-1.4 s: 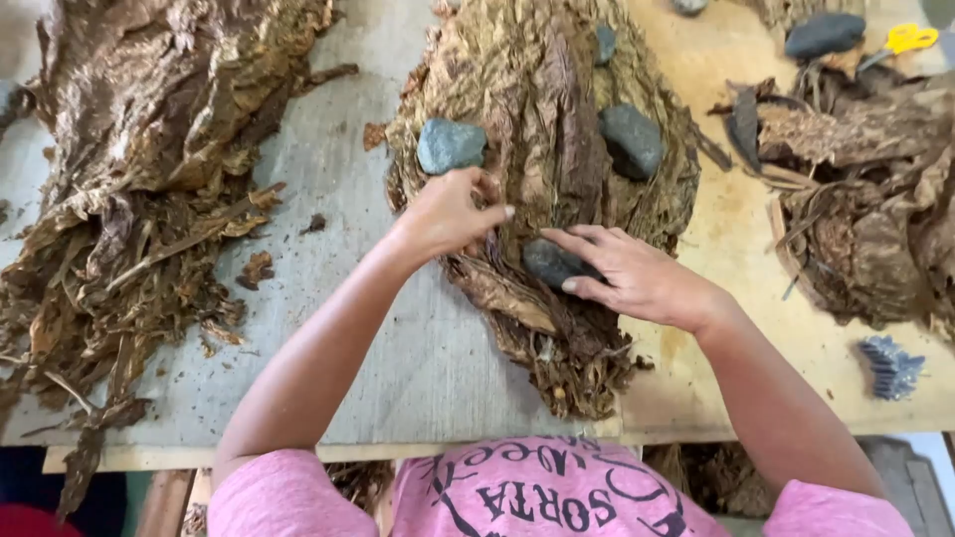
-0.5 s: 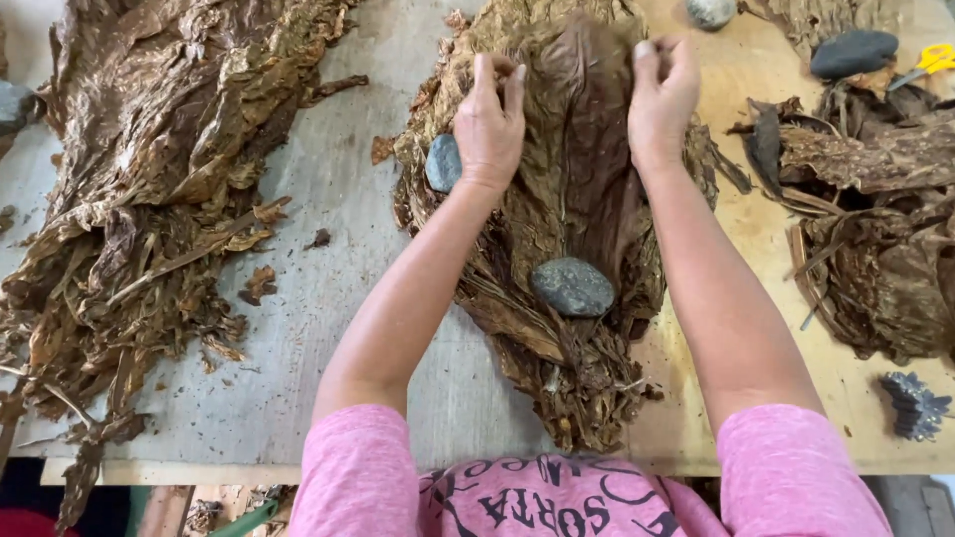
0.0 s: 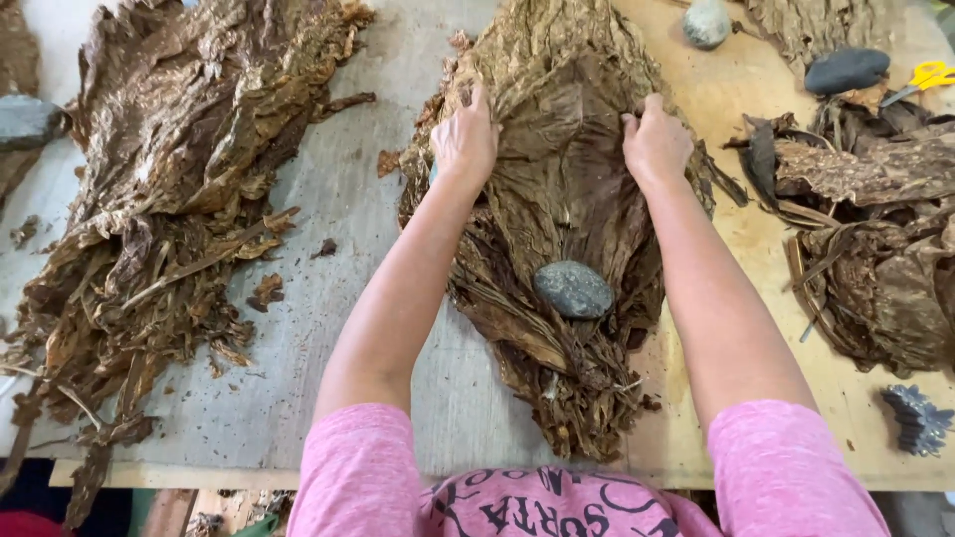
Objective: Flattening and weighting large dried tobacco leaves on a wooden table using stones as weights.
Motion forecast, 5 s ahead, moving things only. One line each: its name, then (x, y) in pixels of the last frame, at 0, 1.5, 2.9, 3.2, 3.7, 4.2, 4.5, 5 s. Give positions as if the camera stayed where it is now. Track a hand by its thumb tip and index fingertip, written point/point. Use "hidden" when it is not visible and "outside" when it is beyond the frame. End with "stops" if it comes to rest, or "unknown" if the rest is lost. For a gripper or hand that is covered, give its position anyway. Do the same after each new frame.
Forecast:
blue-green angular stone: (436, 173) (436, 173) (436, 173) (436, 173) (436, 173) (434, 182) (438, 74) (504, 116)
broad dark brown tobacco leaf: (564, 167) (606, 84) (533, 151) (532, 175) (521, 182) (524, 153) (507, 178) (514, 182)
left hand: (489, 129)/(470, 72) outside (446, 123)/(443, 123) (458, 132)/(450, 147) (408, 140)/(414, 127) (376, 149)/(387, 138) (433, 148)/(440, 169) (439, 171)/(441, 170)
right hand: (628, 114)/(642, 113) outside (585, 13)/(587, 16) (415, 120)/(409, 116) (409, 101)/(406, 104) (452, 210)/(428, 159) (449, 61)/(436, 73) (495, 113)/(496, 85)

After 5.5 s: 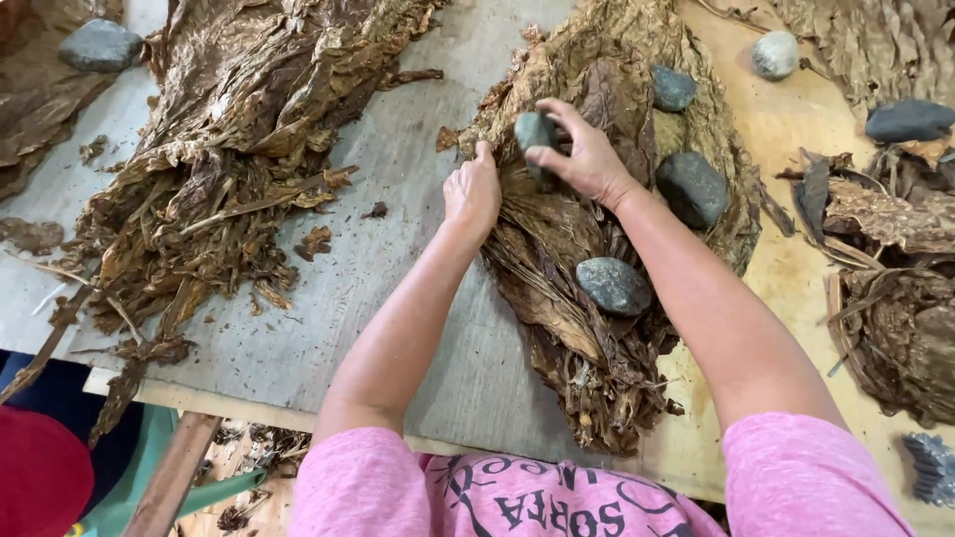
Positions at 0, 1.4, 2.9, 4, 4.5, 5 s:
blue-green angular stone: (536, 139) (556, 154) stops
dark gray stone: (694, 188) (734, 173) (746, 187) (673, 177) (682, 175) (702, 165)
broad dark brown tobacco leaf: (575, 186) (609, 167) (615, 161) (609, 159) (615, 168) (614, 142)
left hand: (488, 174)/(486, 161) (572, 124)/(556, 93) (674, 254)/(677, 232) (688, 278)/(667, 263) (642, 78)/(635, 57) (604, 31)/(600, 22)
right hand: (527, 153)/(534, 108) (713, 191)/(747, 154) (681, 210)/(693, 209) (666, 195)/(675, 160) (666, 200)/(687, 170) (713, 115)/(727, 89)

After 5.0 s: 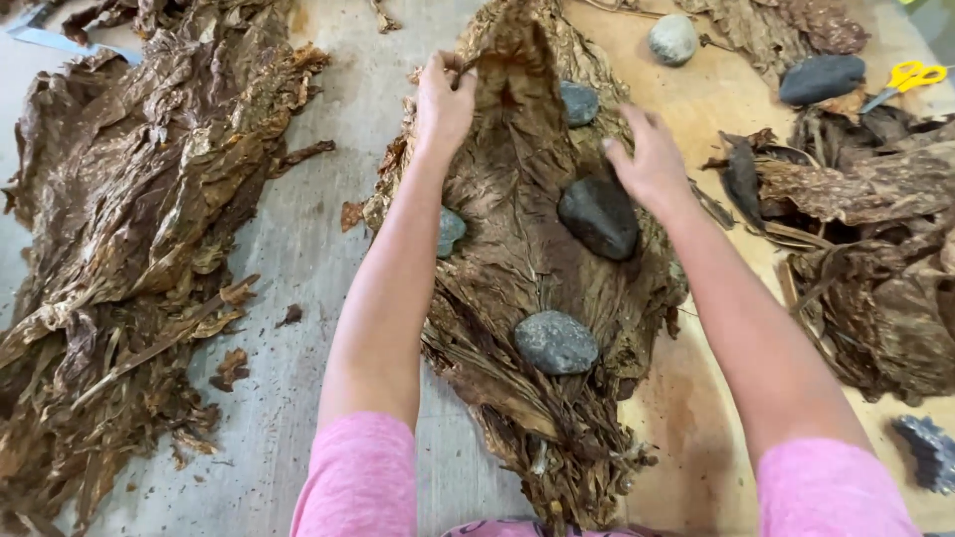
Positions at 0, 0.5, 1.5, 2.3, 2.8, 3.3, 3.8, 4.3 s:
elongated blue-gray stone: (577, 103) (577, 104) (518, 130) (517, 129) (525, 126) stops
broad dark brown tobacco leaf: (515, 186) (513, 190) (514, 215) (509, 216) (516, 215) (520, 219) (499, 224) (499, 224)
left hand: (473, 75)/(467, 66) (489, 91)/(489, 83) (494, 101)/(468, 101) (486, 89)/(487, 77) (503, 107)/(508, 77) (506, 77)/(509, 60) (511, 73)/(517, 50) (502, 63)/(504, 41)
right hand: (605, 141)/(613, 108) (580, 127)/(568, 78) (539, 128)/(518, 136) (541, 131)/(521, 132) (546, 125)/(551, 123) (547, 128)/(550, 126) (548, 131)/(550, 123) (547, 130)/(532, 130)

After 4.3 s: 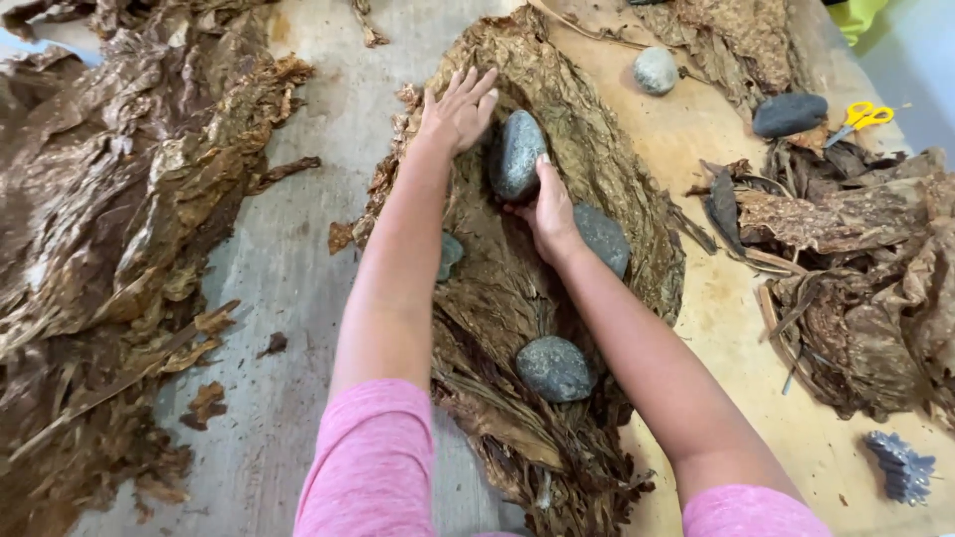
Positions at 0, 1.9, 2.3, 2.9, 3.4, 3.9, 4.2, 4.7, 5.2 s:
speckled oval gray stone: (554, 368) (554, 368) (554, 368) (518, 391) (539, 399) stops
elongated blue-gray stone: (518, 155) hidden hidden (480, 129) stops
left hand: (494, 89)/(494, 67) (457, 213)/(435, 181) (459, 212)/(436, 195) (496, 326)/(485, 273) (504, 326)/(483, 275) (505, 324)/(484, 274) (397, 289)/(381, 282) (211, 392)/(195, 400) (147, 310)/(28, 257)
right hand: (541, 160)/(523, 157) (524, 270)/(520, 230) (465, 514)/(434, 479) (482, 449)/(448, 415) (475, 266)/(463, 222) (470, 266)/(463, 223) (472, 269)/(466, 225) (469, 276)/(463, 228) (469, 279)/(462, 227)

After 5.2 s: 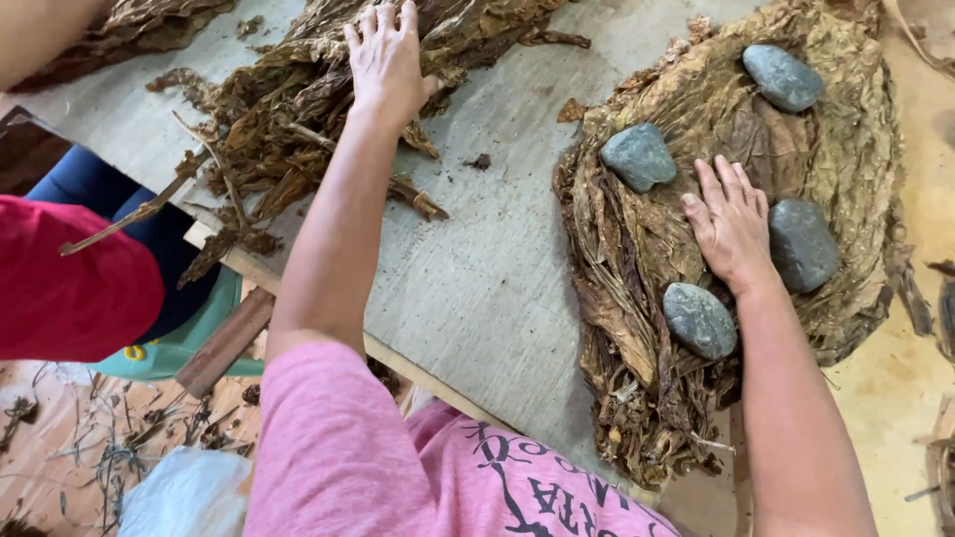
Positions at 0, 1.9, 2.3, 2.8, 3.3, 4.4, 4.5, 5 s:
crumpled golden-brown tobacco leaf: (425, 67) (505, 14) (607, 21) (607, 38) (536, 12) (547, 114) (547, 108) (545, 53)
left hand: (434, 85)/outside outside outside outside/(627, 8) outside/(566, 25) (555, 153)/(493, 158) (558, 133)/(499, 138) (539, 89)/(527, 75)
right hand: (690, 194)/(699, 158) (762, 127)/(744, 100) (629, 118)/(646, 96) (652, 127)/(669, 110) (575, 153)/(590, 143) unknown

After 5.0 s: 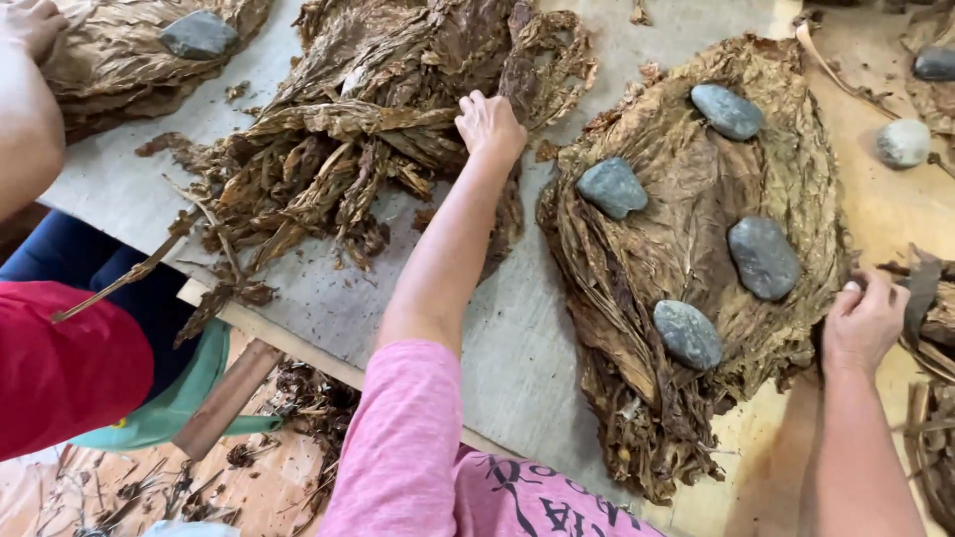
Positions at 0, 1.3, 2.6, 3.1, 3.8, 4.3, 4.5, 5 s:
crumpled golden-brown tobacco leaf: (515, 97) (727, 95) (728, 133) (788, 112) (721, 182) (757, 201) (774, 215) (839, 222)
left hand: (513, 129)/(500, 117) outside (682, 163)/(676, 150) (694, 151)/(689, 156) (716, 140)/(684, 113) (649, 166)/(634, 149) (640, 196)/(641, 181) (724, 145)/(712, 168)
right hand: (860, 290)/(858, 272) (742, 55)/(708, 81) (839, 125)/(824, 131) (954, 119)/(931, 117) (751, 171)/(743, 163) (936, 176)/(912, 178) outside/(943, 180) outside

